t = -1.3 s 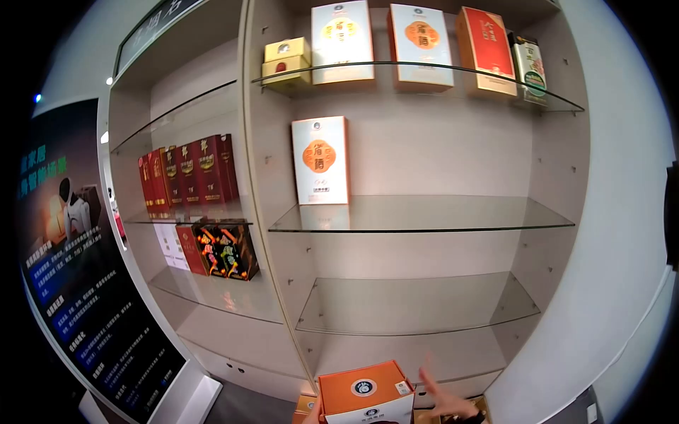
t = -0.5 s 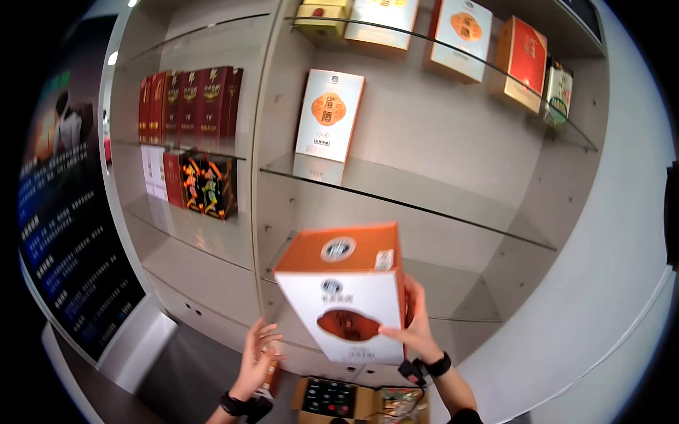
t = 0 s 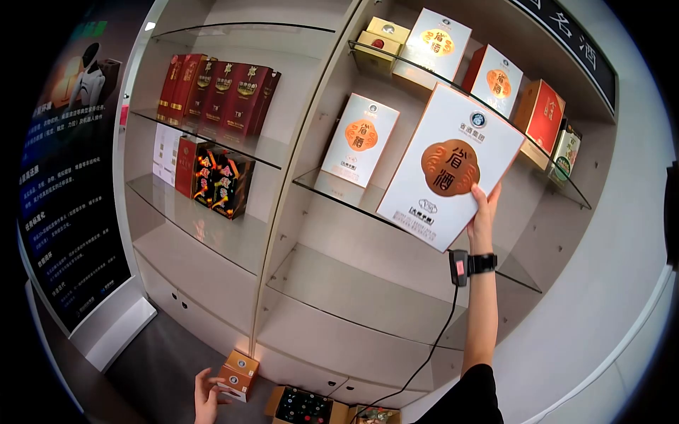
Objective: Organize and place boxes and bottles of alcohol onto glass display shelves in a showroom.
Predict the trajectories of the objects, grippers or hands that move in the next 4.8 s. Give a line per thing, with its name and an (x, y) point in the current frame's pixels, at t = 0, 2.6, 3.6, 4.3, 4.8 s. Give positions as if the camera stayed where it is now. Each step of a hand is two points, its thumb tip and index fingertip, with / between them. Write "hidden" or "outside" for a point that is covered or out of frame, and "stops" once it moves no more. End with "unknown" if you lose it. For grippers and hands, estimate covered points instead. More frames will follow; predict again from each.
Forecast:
white and orange liquor box: (452, 170) hidden (416, 163) stops
white and orange liquor box: (234, 384) (234, 384) (234, 384) (234, 384) (222, 378)

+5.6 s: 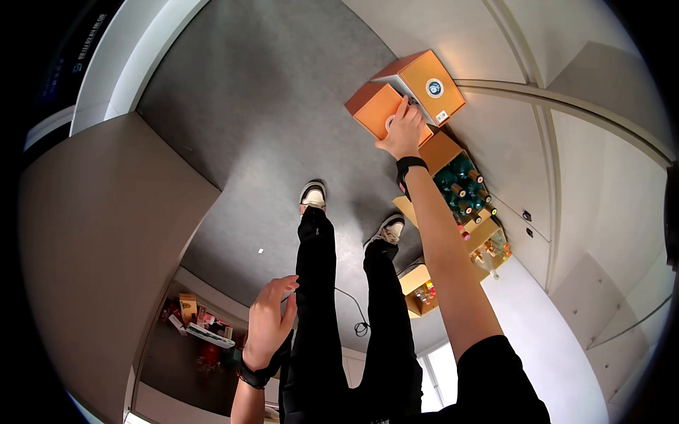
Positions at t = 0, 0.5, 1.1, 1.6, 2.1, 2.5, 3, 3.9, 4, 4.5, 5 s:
white and orange liquor box: (382, 113) (428, 273) (462, 362) (502, 366) outside hidden hidden hidden hidden hidden hidden
left hand: (291, 294)/(294, 276) (372, 309)/(377, 239) (431, 399)/(445, 333) outside/(511, 370) unknown
right hand: (381, 137)/(407, 94) (449, 315)/(468, 260) (513, 385)/(512, 334) (502, 401)/(529, 360) outside unknown

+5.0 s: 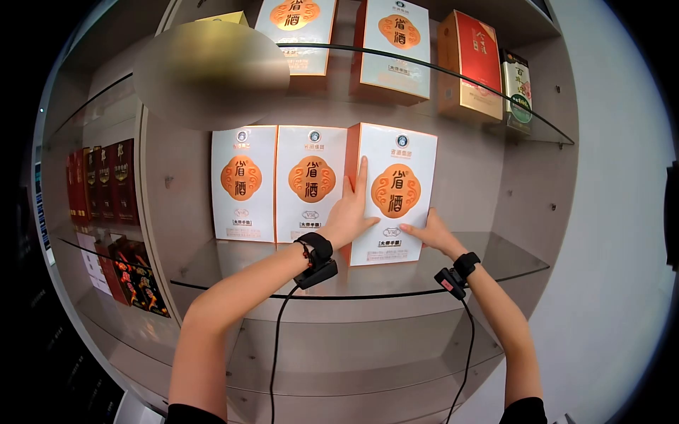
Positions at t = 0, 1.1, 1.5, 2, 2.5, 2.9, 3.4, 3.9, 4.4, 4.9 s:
white and orange liquor box: (393, 195) (386, 188) (385, 188) (383, 188) (382, 187) (391, 224) stops
left hand: (377, 222)/(360, 159) (352, 214)/(360, 185) (350, 209)/(360, 185) (363, 234)/(369, 191) unknown
right hand: (401, 224)/(420, 209) (391, 211)/(408, 217) (391, 212)/(407, 214) (390, 210)/(411, 209) (397, 210)/(409, 205) (391, 336)/(379, 319) outside outside outside outside

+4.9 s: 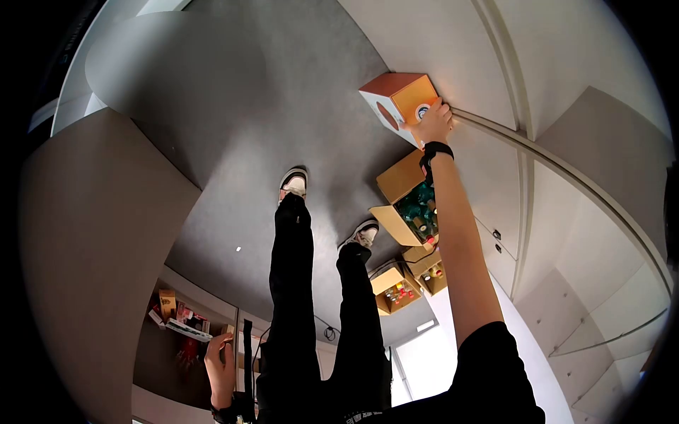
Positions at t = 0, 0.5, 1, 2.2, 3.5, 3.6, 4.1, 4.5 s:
white and orange liquor box: (403, 106) (403, 104) (400, 159) (531, 409) hidden hidden hidden hidden
left hand: (226, 342)/(229, 334) (236, 342)/(239, 333) (251, 365)/(249, 355) outside/(529, 409) unknown
right hand: (403, 125)/(442, 97) (404, 124)/(440, 95) (396, 187)/(430, 141) outside/(517, 411) unknown

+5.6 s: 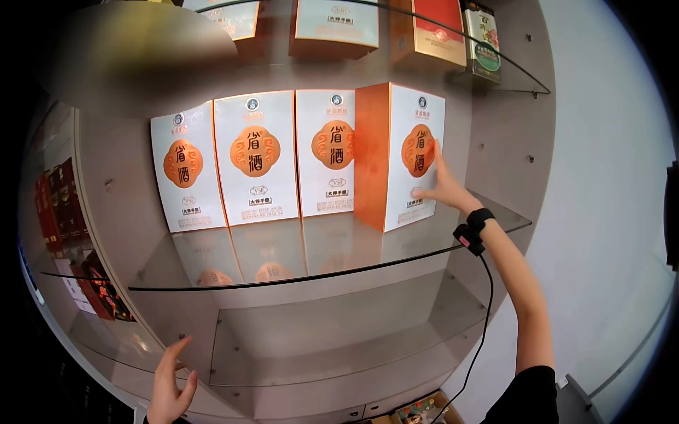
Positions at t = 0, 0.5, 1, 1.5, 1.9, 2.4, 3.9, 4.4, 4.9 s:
white and orange liquor box: (403, 156) (403, 156) (420, 157) (404, 152) stops
left hand: (193, 372)/(186, 339) (392, 172)/(364, 161) (399, 172)/(383, 162) (358, 204)/(358, 169) (311, 393)/(322, 362) outside outside outside outside
right hand: (414, 193)/(437, 139) (415, 187)/(436, 159) (418, 193)/(461, 155) (401, 181)/(431, 145) (415, 186)/(421, 153) outside outside outside outside

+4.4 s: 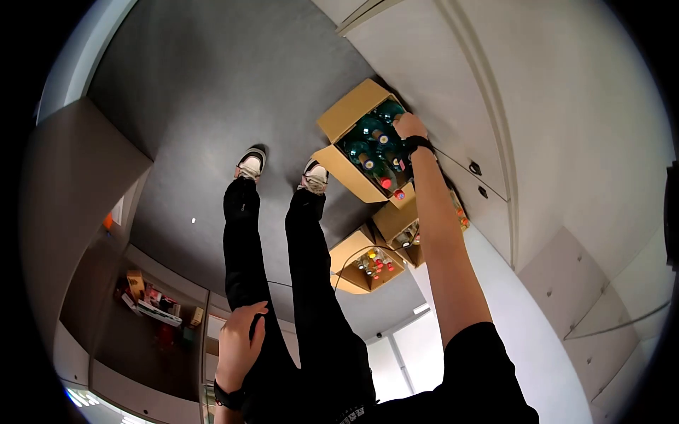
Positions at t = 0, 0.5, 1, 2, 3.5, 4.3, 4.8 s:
teal glass bottle with gold cap: (390, 113) (400, 124) (452, 273) hidden hidden hidden hidden
left hand: (261, 316)/(263, 301) (241, 324)/(241, 308) (260, 414)/(249, 405) unknown
right hand: (395, 117)/(404, 115) (408, 126)/(415, 132) (478, 289)/(485, 278) outside unknown

